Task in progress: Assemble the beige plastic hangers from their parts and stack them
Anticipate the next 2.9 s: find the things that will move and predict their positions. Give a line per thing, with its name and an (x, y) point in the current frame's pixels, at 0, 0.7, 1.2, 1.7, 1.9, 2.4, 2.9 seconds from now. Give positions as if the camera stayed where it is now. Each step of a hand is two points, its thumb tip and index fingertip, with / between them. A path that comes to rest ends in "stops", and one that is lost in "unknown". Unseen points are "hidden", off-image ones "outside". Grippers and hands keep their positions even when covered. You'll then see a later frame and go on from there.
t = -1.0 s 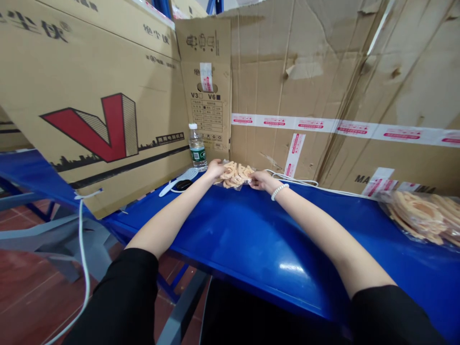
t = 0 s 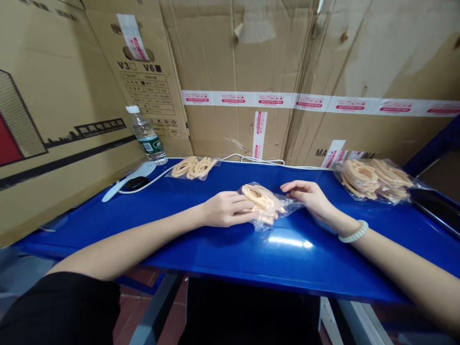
clear plastic bag: (266, 204) (266, 216) (264, 217) (266, 209) (261, 197) (256, 185) (238, 173)
left hand: (249, 214)/(258, 217) (245, 207)/(253, 204) (239, 198)/(238, 203) (248, 184)/(241, 186) (249, 173)/(247, 174) (255, 157)/(249, 158) (238, 143)/(231, 142)
right hand: (288, 195)/(284, 192) (308, 206)/(298, 217) (304, 214)/(289, 223) (296, 206)/(284, 202) (292, 202)/(282, 199) (286, 207)/(281, 186) (281, 216)/(281, 189)

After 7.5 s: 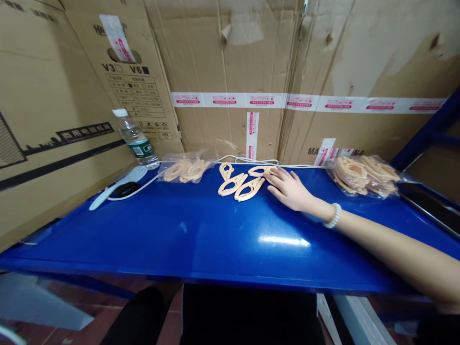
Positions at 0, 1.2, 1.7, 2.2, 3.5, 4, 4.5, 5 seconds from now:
beige folding hanger: (249, 189) (247, 192) (259, 198) (277, 205) (246, 197) (253, 221) (246, 237) (247, 239)
beige curved hanger arm: hidden hidden hidden hidden (275, 206) (297, 195) (295, 219) (300, 243)
right hand: (268, 187)/(262, 175) (248, 190)/(241, 182) (265, 206)/(263, 192) (284, 202)/(279, 191) (286, 197)/(293, 199) (278, 211)/(278, 206) (279, 223)/(269, 223) (278, 228)/(276, 235)

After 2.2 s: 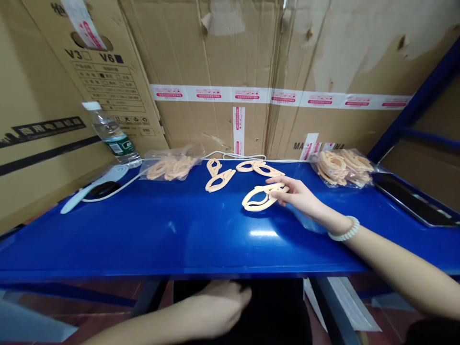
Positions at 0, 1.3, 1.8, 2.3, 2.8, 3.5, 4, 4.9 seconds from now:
beige folding hanger: (263, 196) (233, 191) (239, 213) (233, 229) (234, 231) (228, 215) (238, 204) (242, 202)
beige curved hanger arm: hidden (258, 197) (277, 186) (274, 209) (280, 230) (291, 172) (277, 185) (275, 187)
left hand: (247, 325)/(246, 325) (236, 184)/(236, 189) (249, 201)/(245, 205) (252, 213)/(254, 220) (254, 214)/(250, 222) (250, 196)/(251, 205) (240, 190)/(245, 185) (241, 179)/(248, 186)
right hand: (269, 194)/(265, 184) (270, 188)/(278, 190) (263, 202)/(264, 198) (264, 213)/(255, 214) (263, 218)/(262, 225) (281, 185)/(273, 174) (286, 191)/(280, 179) (251, 225)/(246, 224)

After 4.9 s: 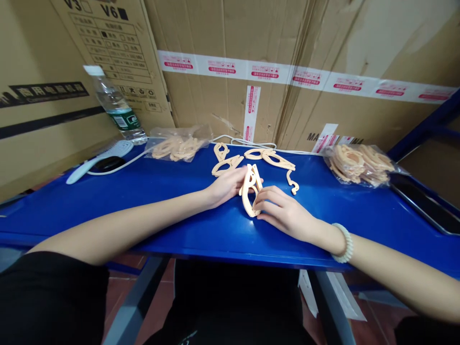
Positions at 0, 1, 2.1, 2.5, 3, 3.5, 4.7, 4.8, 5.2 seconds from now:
beige folding hanger: (251, 191) (251, 184) (245, 179) (246, 179) (249, 181) (249, 183) (258, 193) (259, 194) (255, 190)
beige curved hanger arm: (259, 190) (294, 190) (292, 176) (285, 178) stops
beige curved hanger arm: hidden hidden hidden hidden hidden hidden (286, 215) (286, 214) (276, 201)
beige hanger hook: hidden hidden (250, 181) (250, 180) (254, 182) (263, 204) (244, 209) stops
left hand: (252, 167)/(258, 175) (259, 178)/(255, 188) (248, 166)/(246, 180) (246, 168)/(247, 180) (256, 181)/(253, 178) (255, 182)/(256, 175) (260, 195)/(250, 196) (261, 195)/(248, 199) (259, 190)/(249, 197)
right hand: (260, 216)/(254, 214) (267, 199)/(270, 201) (285, 189)/(283, 194) (292, 186)/(283, 181) (285, 189)/(272, 177) (275, 204)/(264, 196) (270, 195)/(270, 205) (269, 196)/(272, 208) (274, 199)/(275, 208)

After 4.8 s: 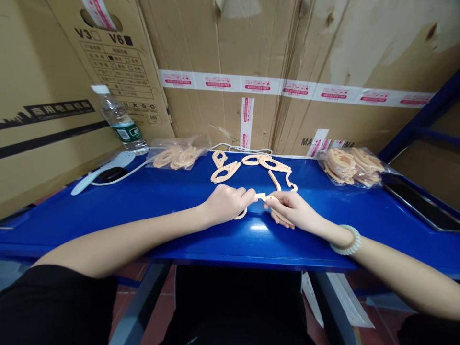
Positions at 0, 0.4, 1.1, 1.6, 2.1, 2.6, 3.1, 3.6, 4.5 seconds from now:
beige folding hanger: (255, 197) (252, 194) (238, 195) (248, 196) (239, 189) (239, 186) (240, 177) (248, 179) (241, 176)
beige curved hanger arm: (281, 216) (271, 204) (296, 188) (293, 183) (293, 183) (293, 183) hidden hidden (294, 188)
beige hanger hook: (242, 214) (242, 216) (252, 192) (261, 188) (264, 183) (266, 179) (269, 175) (261, 185) (260, 182)
left hand: (258, 199)/(246, 203) (256, 194)/(247, 201) (239, 176)/(238, 178) (252, 184)/(246, 180) (261, 215)/(263, 206) (258, 212)/(251, 216) (251, 200)/(257, 205) (251, 201)/(254, 197) (245, 197)/(245, 195)
right hand: (265, 199)/(269, 211) (270, 202)/(272, 211) (299, 186)/(287, 189) (264, 215)/(259, 211) (262, 222)/(263, 213) (259, 222)/(261, 215) (269, 194)/(265, 191) (266, 199)/(260, 197) (295, 194)/(285, 185)

